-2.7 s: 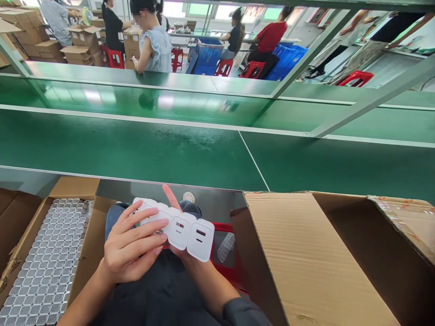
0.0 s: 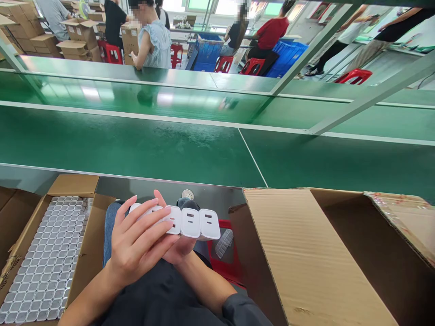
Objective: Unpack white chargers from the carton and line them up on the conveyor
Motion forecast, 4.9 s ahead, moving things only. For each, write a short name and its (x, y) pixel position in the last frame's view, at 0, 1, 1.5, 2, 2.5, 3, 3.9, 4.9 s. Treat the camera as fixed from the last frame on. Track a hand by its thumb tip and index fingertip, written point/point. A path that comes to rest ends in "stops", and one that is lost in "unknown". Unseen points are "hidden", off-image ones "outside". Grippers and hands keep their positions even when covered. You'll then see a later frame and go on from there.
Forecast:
row of five white chargers: (173, 220) (174, 222) (173, 236) (168, 239) (163, 227) (161, 228) (159, 232) (149, 268)
left hand: (233, 229)/(233, 223) (232, 230)/(226, 226) (224, 249)/(208, 206) (232, 252)/(228, 212) (229, 233)/(220, 203) (228, 233)/(218, 204) (220, 234)/(220, 210) (177, 241)/(178, 224)
right hand: (252, 211)/(218, 194) (252, 219)/(217, 193) (242, 213)/(217, 193) unknown

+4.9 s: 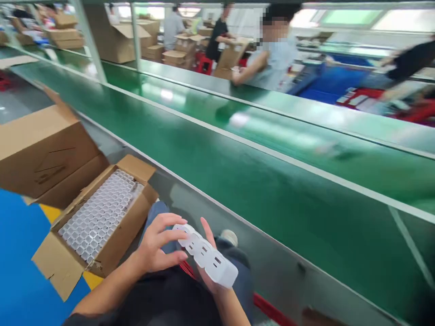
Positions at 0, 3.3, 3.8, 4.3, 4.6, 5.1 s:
right hand: (259, 241)/(260, 217) (207, 189)/(204, 188) outside unknown

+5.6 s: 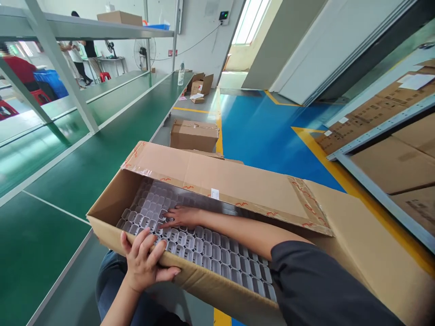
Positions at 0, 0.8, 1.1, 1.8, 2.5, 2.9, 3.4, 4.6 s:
large cardboard carton flap: (184, 276) outside stops
left hand: (239, 266)/(226, 242) outside unknown

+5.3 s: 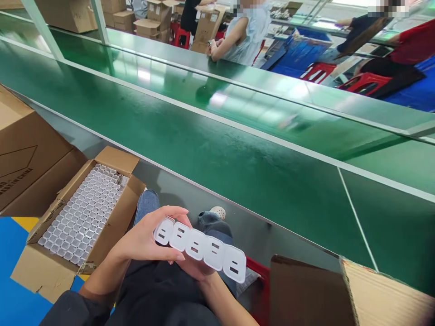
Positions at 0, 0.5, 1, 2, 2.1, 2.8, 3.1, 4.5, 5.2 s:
row of five white chargers: (197, 245) (165, 231) (130, 223) (140, 218) (140, 218) (137, 218) (136, 217) hidden hidden
left hand: (245, 261)/(249, 212) (196, 210)/(200, 207) (190, 214)/(191, 211) (191, 190)/(188, 188) (191, 190)/(188, 188) (187, 198)/(186, 196) (187, 199)/(186, 197) (178, 186)/(175, 181) (199, 195)/(198, 188)
right hand: (265, 235)/(235, 214) (211, 198)/(212, 187) (184, 192)/(183, 178) (188, 188)/(187, 183) (188, 188)/(188, 183) (187, 188)/(187, 183) (188, 189)/(188, 184) (185, 178)/(181, 175) (185, 177)/(181, 177)

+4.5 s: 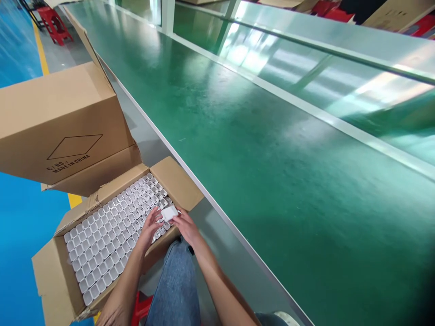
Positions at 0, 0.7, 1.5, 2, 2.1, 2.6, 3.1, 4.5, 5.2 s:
left hand: (222, 220)/(219, 205) (248, 264)/(249, 247) (267, 260)/(271, 255) unknown
right hand: (234, 215)/(230, 203) (233, 203)/(228, 199) unknown

